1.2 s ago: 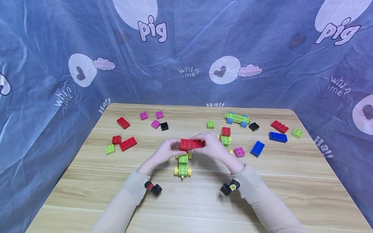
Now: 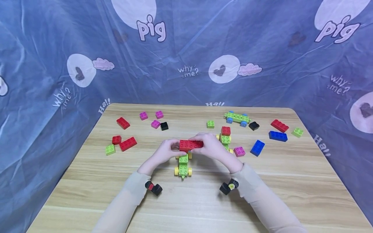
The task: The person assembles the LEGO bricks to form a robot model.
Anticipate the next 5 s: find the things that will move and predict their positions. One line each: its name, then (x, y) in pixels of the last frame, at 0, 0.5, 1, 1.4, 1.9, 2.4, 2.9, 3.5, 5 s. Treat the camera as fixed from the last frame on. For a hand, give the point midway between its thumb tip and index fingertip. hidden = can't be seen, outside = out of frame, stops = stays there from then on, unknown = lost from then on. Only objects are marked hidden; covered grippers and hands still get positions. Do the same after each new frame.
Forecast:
left hand: (189, 150) (189, 151) (189, 151) (189, 151) (189, 150) (189, 151) (189, 151) (189, 150) (190, 142)
right hand: (193, 147) (192, 147) (193, 148) (192, 147) (187, 146) (186, 146) (186, 146) (186, 146) (204, 133)

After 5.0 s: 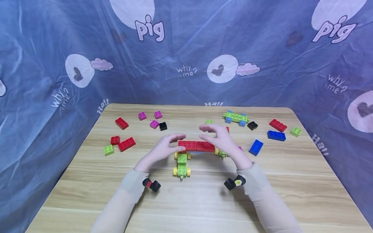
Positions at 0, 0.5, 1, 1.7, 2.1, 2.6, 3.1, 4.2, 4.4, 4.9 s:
long red and blue brick assembly: (196, 146) (196, 146) (196, 146) (202, 146) (202, 146) (202, 146) (201, 141) stops
green brick car with yellow wheels and red top: (222, 151) (222, 151) (222, 151) (225, 143) (226, 144) (225, 144) (219, 149) (211, 159) stops
left hand: (189, 142) (200, 138) (211, 140) (213, 147) (212, 148) (212, 148) (211, 143) stops
right hand: (203, 132) (225, 126) (231, 127) (230, 130) (230, 131) (229, 131) (223, 136) (214, 144) stops

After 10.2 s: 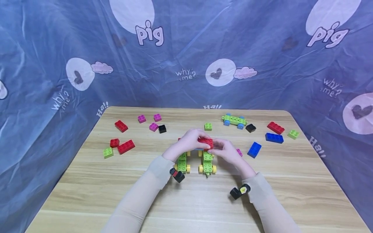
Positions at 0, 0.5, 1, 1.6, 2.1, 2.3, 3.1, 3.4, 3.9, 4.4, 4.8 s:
long red and blue brick assembly: (203, 141) (202, 142) (202, 142) (195, 143) stops
left hand: (215, 144) (214, 144) (214, 143) (206, 132) (184, 119) (176, 117) (169, 124) (169, 126) stops
right hand: (211, 147) (211, 148) (211, 148) (211, 143) (203, 139) (200, 139) (197, 142) unknown

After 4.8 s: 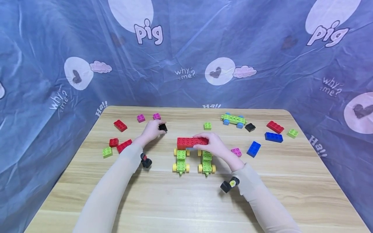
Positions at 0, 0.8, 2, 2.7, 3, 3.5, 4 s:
small black brick: (163, 127) (168, 126) (174, 136) (175, 139) stops
left hand: (168, 127) (173, 126) (179, 137) (181, 139) stops

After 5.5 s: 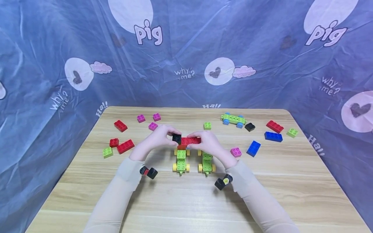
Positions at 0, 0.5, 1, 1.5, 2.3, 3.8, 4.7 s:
left hand: (182, 139) (182, 139) (187, 137) (198, 135) (212, 138) (211, 143) (211, 143)
right hand: (190, 142) (190, 142) (194, 138) (211, 132) (246, 127) (255, 125) (253, 126)

